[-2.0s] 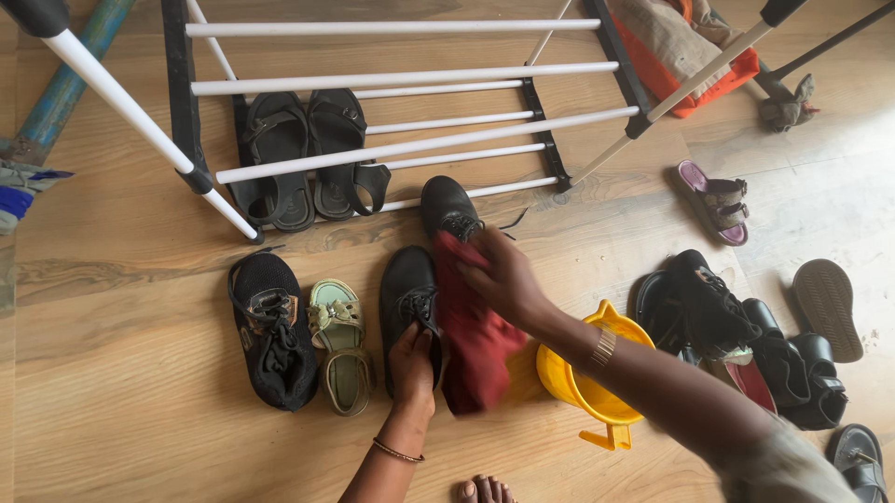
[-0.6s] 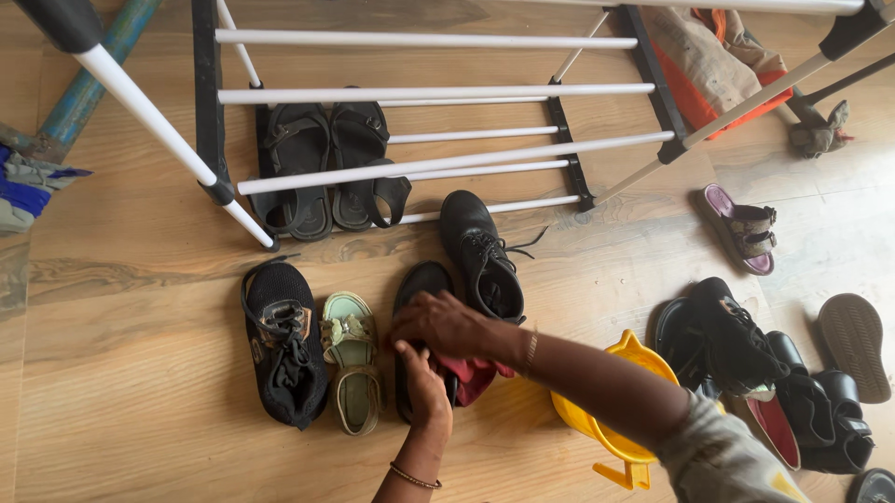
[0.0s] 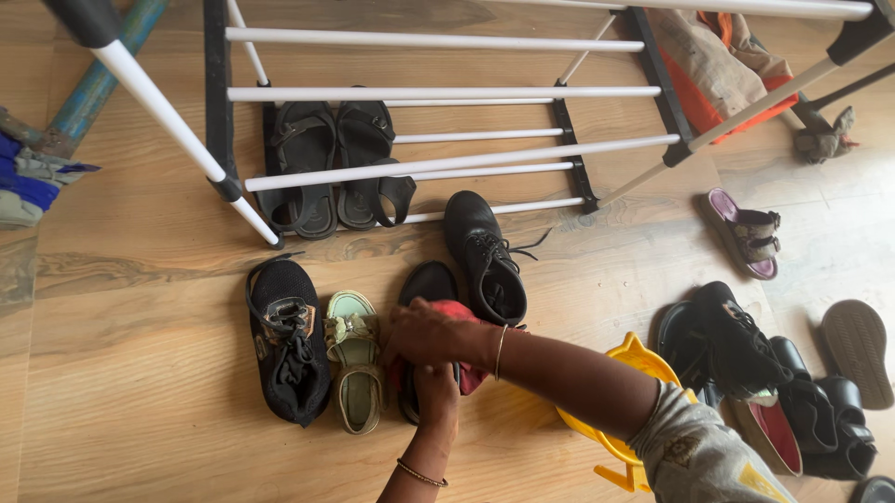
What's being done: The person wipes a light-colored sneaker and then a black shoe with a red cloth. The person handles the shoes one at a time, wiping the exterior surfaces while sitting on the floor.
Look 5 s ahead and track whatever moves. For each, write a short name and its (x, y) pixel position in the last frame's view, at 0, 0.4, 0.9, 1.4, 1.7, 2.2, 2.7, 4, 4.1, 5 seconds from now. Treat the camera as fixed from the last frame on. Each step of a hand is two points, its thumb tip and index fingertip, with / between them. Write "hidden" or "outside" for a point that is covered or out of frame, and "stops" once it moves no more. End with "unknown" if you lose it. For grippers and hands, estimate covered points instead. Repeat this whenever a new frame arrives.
red cloth: (456, 342) (463, 350) (471, 358) (475, 357) (489, 389) (467, 354) (474, 369) (475, 346) (462, 323) (468, 344)
black leather lace-up shoe: (424, 321) (417, 331) (413, 332) (426, 330) (430, 324) (427, 329) (428, 321) (441, 336) (433, 340) (420, 319)
left hand: (443, 354)/(439, 334) (442, 343)/(442, 327) (425, 365)/(423, 335) (439, 343)/(442, 333) (436, 341)/(450, 339) (437, 339)/(448, 339) (451, 347)/(451, 337) (473, 373)/(478, 355) (473, 371)/(477, 355) (446, 357)/(448, 348)
right hand: (407, 355)/(384, 357) (450, 312)/(446, 270) (449, 319)/(451, 282) (460, 314)/(460, 280) (465, 391)/(458, 361) (459, 282)/(450, 244) (459, 288)/(463, 264) (439, 273)/(431, 254) (451, 305)/(431, 272) (440, 265)/(435, 251)

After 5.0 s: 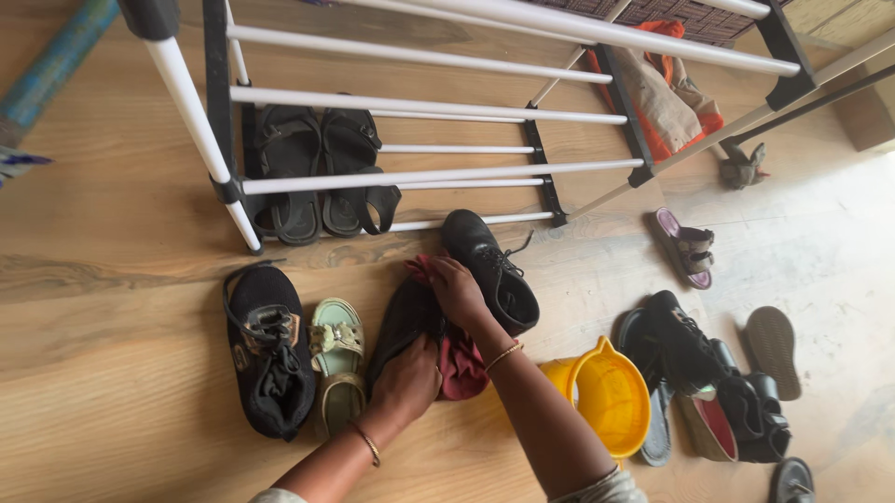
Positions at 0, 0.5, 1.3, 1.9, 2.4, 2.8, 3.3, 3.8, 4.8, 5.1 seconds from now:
red cloth: (456, 352) (481, 374) (473, 363) (462, 389) (447, 362) (444, 362) (435, 317) (434, 340) (473, 360) (450, 371)
black leather lace-up shoe: (406, 328) (409, 321) (400, 317) (399, 317) (397, 321) (396, 317) (392, 320) (394, 325) (401, 323) (405, 309)
left hand: (432, 366)/(433, 357) (428, 360)/(425, 352) (388, 324)/(400, 331) (387, 320)/(402, 332) (391, 321)/(397, 338) (412, 338)/(409, 343) (406, 336)/(408, 336) (405, 338)/(407, 336) (390, 338)/(402, 340) (398, 386)/(391, 337)
right hand: (430, 275)/(424, 262) (439, 348)/(442, 316) (429, 383)/(422, 331) (424, 422)/(421, 378) (433, 284)/(426, 251) (431, 282)/(424, 250) (418, 289)/(412, 261) (419, 272)/(413, 244) (507, 357)/(516, 333) (416, 413)/(411, 380)

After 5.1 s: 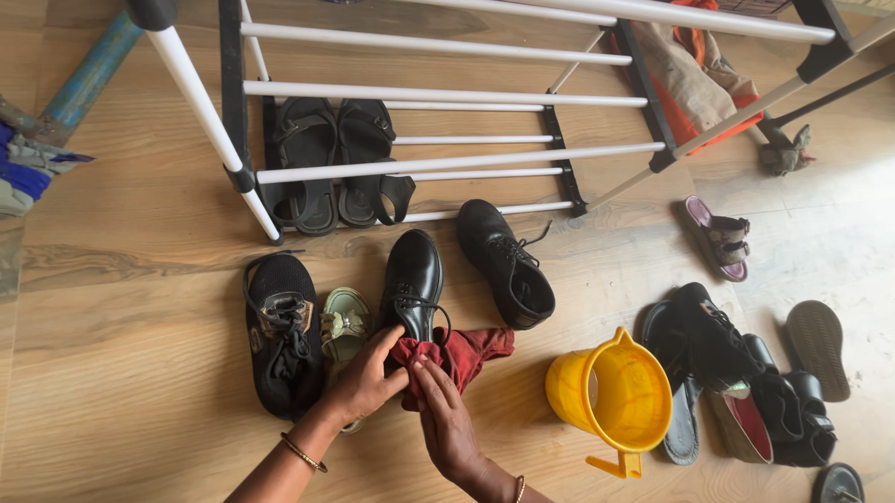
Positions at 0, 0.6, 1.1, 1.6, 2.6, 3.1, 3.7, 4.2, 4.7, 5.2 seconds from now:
red cloth: (454, 356) (454, 356) (458, 334) (476, 331) (442, 380) (454, 335) (445, 326) (439, 393) (445, 386) (441, 380)
black leather lace-up shoe: (411, 296) (402, 297) (397, 301) (410, 295) (410, 322) (388, 307) (391, 306) (398, 311) (406, 297) (400, 286)
left hand: (405, 372)/(398, 325) (417, 380)/(391, 312) (398, 395)/(413, 345) (455, 353)/(431, 345) (409, 314)/(422, 307) (407, 305)/(422, 311) (412, 300)/(432, 312) (425, 297)/(437, 309) (457, 306)/(449, 292) (396, 322)/(425, 257)
right hand: (421, 397)/(415, 365) (433, 394)/(426, 355) (436, 325)/(429, 288) (506, 303)/(489, 285) (429, 277)/(409, 280) (406, 382)/(419, 317) (414, 364)/(422, 310) (442, 283)/(430, 272) (480, 301)/(484, 270) (477, 304)/(479, 286)

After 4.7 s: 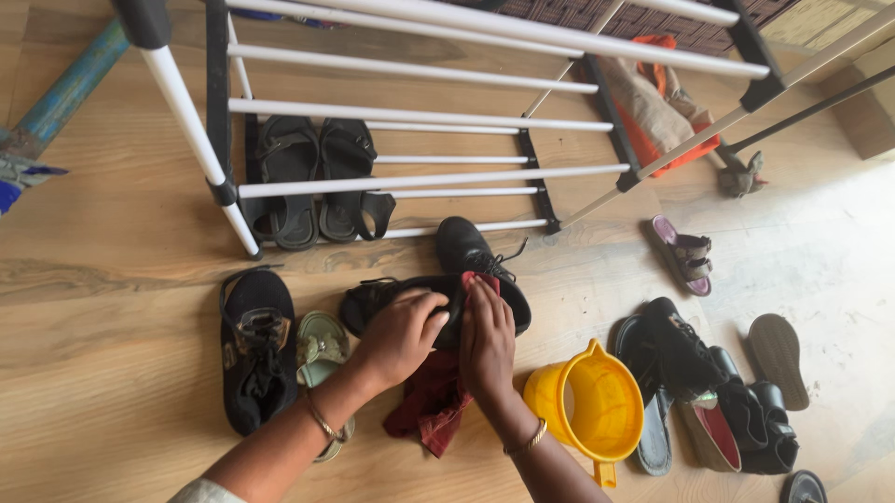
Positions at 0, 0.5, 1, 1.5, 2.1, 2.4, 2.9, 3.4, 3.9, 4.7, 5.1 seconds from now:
red cloth: (436, 394) (431, 391) (428, 386) (444, 356) (432, 386) (435, 357) (436, 356) (431, 388) (424, 400) (430, 372) (431, 370)
black leather lace-up shoe: (399, 307) (391, 297) (398, 312) (405, 294) (399, 301) (406, 286) (404, 295) (393, 302) (389, 309) (400, 309) (404, 303)
left hand: (448, 316)/(440, 303) (387, 333)/(416, 269) (410, 332)/(380, 266) (393, 348)/(379, 279) (400, 350)/(373, 279) (399, 362)/(371, 279) (388, 350)/(368, 278) (401, 361)/(363, 282) (392, 361)/(349, 288) (376, 364)/(333, 313) (369, 367)/(337, 324)
right hand: (470, 311)/(474, 281) (466, 315)/(468, 297) (446, 325)/(450, 298) (386, 350)/(392, 305) (419, 301)/(436, 268) (387, 352)/(398, 307) (380, 371)/(397, 324) (432, 286)/(442, 260) (389, 338)/(410, 290) (357, 387)/(367, 330) (349, 401)/(359, 348)

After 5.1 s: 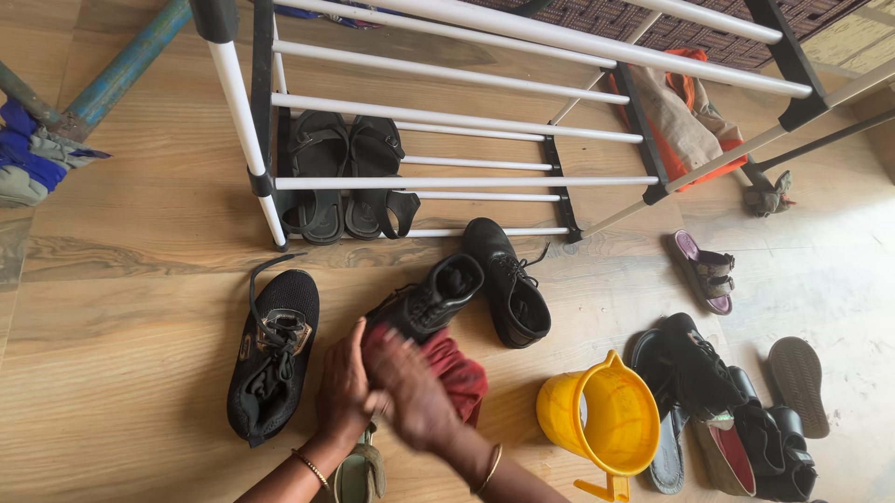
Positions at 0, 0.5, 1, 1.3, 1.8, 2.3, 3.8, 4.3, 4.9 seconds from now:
red cloth: (447, 372) (449, 374) (448, 376) (442, 394) (445, 364) (432, 405) (450, 386) (451, 362) (443, 377)
black leather lace-up shoe: (422, 305) (428, 305) (421, 311) (420, 313) (424, 303) (417, 319) (428, 321) (444, 312) (432, 315)
left hand: (384, 366)/(356, 321) (380, 377)/(370, 331) (388, 375)/(369, 332) (390, 376)/(369, 333) (380, 374)/(369, 333) (382, 357)/(359, 319) (412, 368)/(395, 322) (402, 367)/(390, 329) (407, 371)/(392, 328)
right hand: (366, 397)/(376, 346) (370, 385)/(389, 333) (404, 360)/(424, 316) (445, 323)/(479, 295) (392, 382)/(391, 339) (450, 376)/(445, 349) (462, 294)/(480, 268) (390, 402)/(400, 346) (411, 361)/(438, 320)

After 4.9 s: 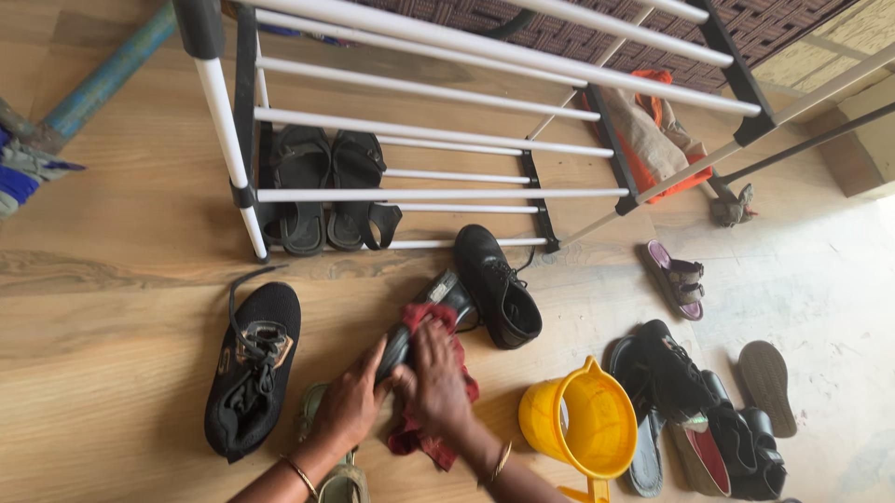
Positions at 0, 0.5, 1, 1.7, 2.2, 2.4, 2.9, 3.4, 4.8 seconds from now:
red cloth: (432, 384) (425, 384) (419, 381) (430, 426) (429, 387) (429, 403) (425, 397) (423, 381) (417, 395)
black leather lace-up shoe: (420, 324) (410, 325) (411, 313) (400, 322) (409, 319) (407, 326) (405, 319) (412, 318) (396, 314)
left hand: (396, 380)/(380, 338) (353, 340)/(378, 348) (356, 337)/(373, 342) (341, 349)/(356, 351) (351, 361)/(361, 355) (349, 366)/(357, 356) (350, 356)/(361, 352) (357, 365)/(363, 357) (386, 377)/(358, 315)
right hand: (400, 370)/(426, 328) (386, 349)/(380, 318) (402, 406)/(404, 360) (428, 424)/(412, 408) (385, 381)/(375, 338) (387, 426)/(362, 388) (404, 368)/(392, 318) (401, 355)/(390, 316) (424, 368)/(411, 333)

